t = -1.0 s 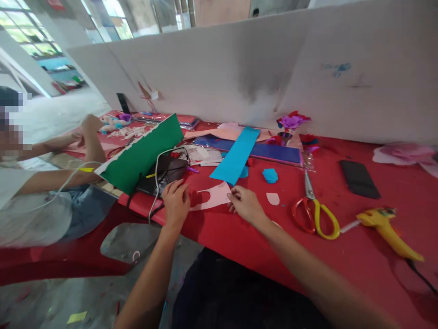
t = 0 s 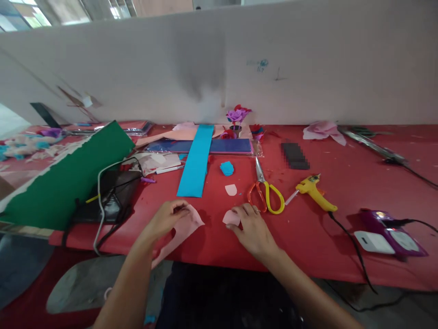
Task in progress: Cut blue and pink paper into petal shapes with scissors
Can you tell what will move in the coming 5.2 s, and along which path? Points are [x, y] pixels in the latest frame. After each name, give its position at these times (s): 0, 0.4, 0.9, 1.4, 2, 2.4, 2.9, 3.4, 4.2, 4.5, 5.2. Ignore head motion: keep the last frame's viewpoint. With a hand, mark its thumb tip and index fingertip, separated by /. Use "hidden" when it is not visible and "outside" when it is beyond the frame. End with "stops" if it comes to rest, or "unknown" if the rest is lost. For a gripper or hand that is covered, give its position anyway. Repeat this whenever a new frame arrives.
pink paper sheet with cutouts: [183, 228] [206, 222] [211, 190] [213, 163] [226, 167] [227, 165] [231, 170] [232, 174] [229, 174] [226, 163] [212, 159]
red and yellow scissors: [264, 190] [264, 190] [264, 190] [264, 190] [264, 190] [264, 190] [264, 190] [264, 190] [264, 190] [261, 187] [278, 178]
small pink paper petal: [231, 190] [231, 190] [231, 190] [231, 188] [231, 177] [232, 172] [233, 174] [232, 177] [228, 177] [223, 165] [209, 162]
left hand: [190, 208]/[192, 211] [204, 209]/[213, 215] [206, 204]/[200, 193] [215, 168]/[214, 171] [225, 174]/[228, 170] [228, 175]/[230, 168] [232, 182]/[234, 170] [234, 185]/[236, 172] [229, 175]/[227, 180] [225, 162]/[223, 168] [210, 159]/[210, 158]
right hand: [229, 222]/[230, 212] [234, 196]/[233, 188] [225, 197]/[223, 196] [232, 186]/[234, 184] [231, 176]/[230, 175] [235, 171]/[233, 173] [234, 175]/[233, 170] [236, 176]/[233, 173] [234, 172]/[237, 178] [254, 186]/[256, 179] [264, 181]/[266, 170]

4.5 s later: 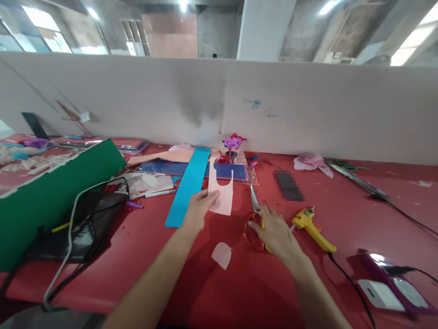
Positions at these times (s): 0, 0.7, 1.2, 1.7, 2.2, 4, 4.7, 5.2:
pink paper sheet with cutouts: [221, 194] [207, 188] [208, 157] [235, 170] [230, 170] [231, 178] [229, 178] [224, 179]
red and yellow scissors: [257, 219] [271, 212] [245, 216] [257, 217] [253, 216] stops
small pink paper petal: [218, 196] [202, 191] [209, 161] [237, 174] [232, 174] [229, 183] [227, 184] [223, 184]
left hand: [220, 193]/[218, 198] [205, 189]/[205, 186] [211, 164]/[206, 164] [238, 174]/[235, 175] [233, 174]/[230, 174] [233, 180]/[228, 181] [229, 180]/[225, 178] [228, 181]/[223, 179]
right hand: [249, 219]/[251, 210] [261, 217]/[262, 203] [239, 227]/[238, 200] [253, 213]/[245, 199] [246, 212]/[243, 204] [251, 213]/[242, 210] [249, 214]/[242, 214] [247, 215]/[243, 215]

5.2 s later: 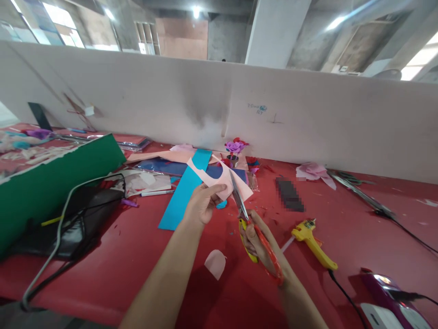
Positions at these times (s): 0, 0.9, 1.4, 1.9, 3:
pink paper sheet with cutouts: [224, 183] [220, 181] [220, 180] [221, 186] [226, 220]
red and yellow scissors: [250, 226] [249, 230] [249, 229] [248, 229] [264, 219]
small pink paper petal: [223, 188] [219, 186] [218, 185] [219, 188] [220, 180]

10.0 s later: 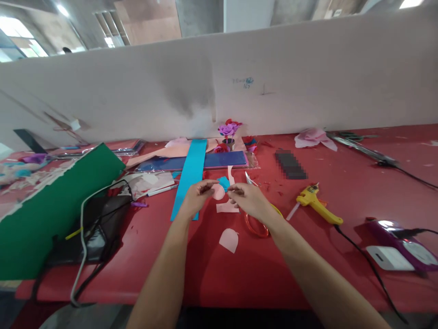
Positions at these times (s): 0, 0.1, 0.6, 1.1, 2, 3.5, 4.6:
pink paper sheet with cutouts: [227, 207] [227, 207] [227, 207] [227, 207] [227, 207] [254, 160] [220, 175]
small pink paper petal: [218, 192] [219, 193] [220, 199] [225, 197] [214, 224] [215, 226] [229, 182]
small rounded pink paper petal: [218, 192] [219, 193] [219, 199] [223, 197] [217, 193] [216, 201] [216, 201]
left hand: [216, 189]/[219, 183] [217, 190]/[220, 186] [224, 201]/[220, 195] [222, 198]/[216, 197] [218, 191]/[219, 190] [214, 223]/[214, 221] [224, 179]/[222, 179]
right hand: [231, 193]/[227, 193] [226, 193]/[223, 195] [226, 197]/[225, 197] [232, 195]/[232, 195] [229, 202]/[229, 201] [258, 172]/[270, 163] [229, 190]/[228, 192]

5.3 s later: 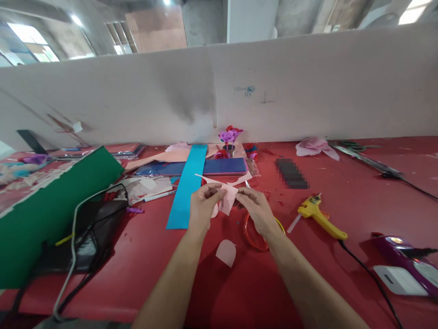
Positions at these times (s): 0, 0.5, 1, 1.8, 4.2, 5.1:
pink paper sheet with cutouts: [227, 195] [225, 187] [224, 182] [210, 184] [213, 179] [211, 175]
red and yellow scissors: [259, 230] [259, 230] [259, 230] [259, 230] hidden [246, 215]
small pink paper petal: [229, 194] [230, 191] [232, 188] [235, 196] [225, 217] [225, 217]
left hand: [227, 191]/[223, 186] [224, 187]/[215, 182] [227, 191]/[220, 184] [215, 188]/[213, 189] [220, 185]/[213, 187] [215, 183]/[209, 183]

